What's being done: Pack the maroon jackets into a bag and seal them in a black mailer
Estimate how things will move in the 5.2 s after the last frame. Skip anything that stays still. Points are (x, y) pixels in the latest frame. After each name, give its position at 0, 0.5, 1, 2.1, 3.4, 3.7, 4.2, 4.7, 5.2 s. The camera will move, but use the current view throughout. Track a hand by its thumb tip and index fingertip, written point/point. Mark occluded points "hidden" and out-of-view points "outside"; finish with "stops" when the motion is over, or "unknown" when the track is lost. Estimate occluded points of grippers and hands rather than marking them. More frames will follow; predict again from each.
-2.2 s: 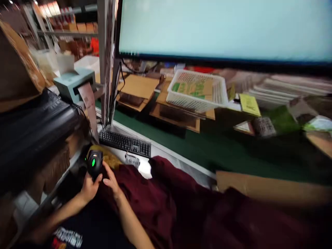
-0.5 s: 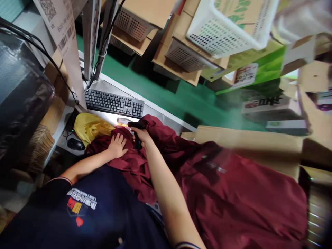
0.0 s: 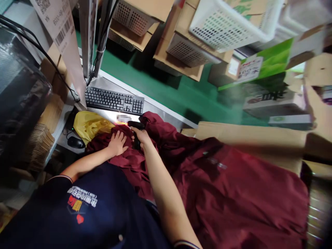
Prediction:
left hand: (128, 147)/(126, 137) (115, 123)/(119, 122) (112, 124)/(119, 123) (112, 125)/(118, 126) (114, 121)/(118, 121) unknown
right hand: (130, 127)/(132, 130) (128, 130)/(130, 135) (127, 131)/(129, 136) (127, 130)/(128, 138) (129, 127)/(132, 133) (127, 128)/(130, 134) (127, 129)/(130, 135) (130, 124)/(131, 124) unknown

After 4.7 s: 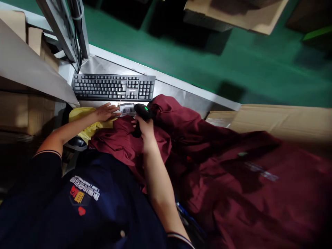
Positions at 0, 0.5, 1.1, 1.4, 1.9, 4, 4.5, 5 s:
black barcode scanner: (142, 113) (140, 114) (138, 115) (140, 115) (138, 122) hidden hidden (66, 169)
small barcode tag packet: (127, 109) (126, 110) (127, 110) (127, 110) (128, 109) hidden hidden (134, 134)

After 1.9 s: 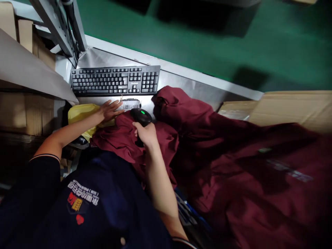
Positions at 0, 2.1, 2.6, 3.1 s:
black barcode scanner: (141, 118) hidden hidden (66, 169)
small barcode tag packet: (130, 104) hidden hidden (135, 131)

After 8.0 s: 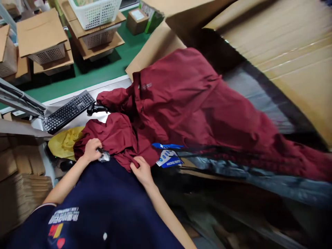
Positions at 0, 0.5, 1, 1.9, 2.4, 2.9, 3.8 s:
maroon hooded jacket: (114, 138) (109, 128) (99, 119) (100, 117) (99, 119) stops
left hand: (100, 151)/(100, 150) (23, 112)/(32, 118) (42, 118)/(42, 118) (112, 136)/(115, 133) (133, 150)/(136, 150) (121, 139)/(126, 136) (138, 121)/(133, 124)
right hand: (133, 162)/(131, 161) (146, 95)/(152, 94) (117, 98)/(119, 88) (127, 139)/(128, 140) (129, 153)/(129, 158) (138, 155)/(139, 156) (135, 159)/(131, 162)

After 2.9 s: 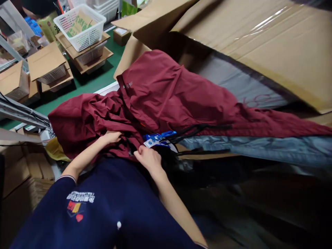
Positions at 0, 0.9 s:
left hand: (119, 138)/(124, 135) (130, 119)/(126, 122)
right hand: (136, 151)/(138, 152) (132, 153)/(130, 157)

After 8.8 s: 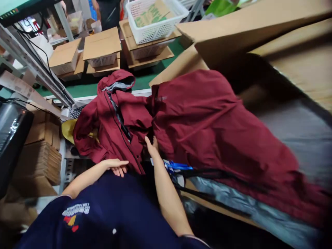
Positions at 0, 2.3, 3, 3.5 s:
maroon hooded jacket: (117, 124) (115, 124) (108, 132) (109, 131)
left hand: (129, 161)/(124, 169) (108, 150)/(112, 151) (107, 159)/(109, 159) (121, 166)/(118, 164)
right hand: (144, 141)/(149, 139) (141, 159)/(144, 156) (139, 172)/(142, 166) (118, 195)/(118, 190)

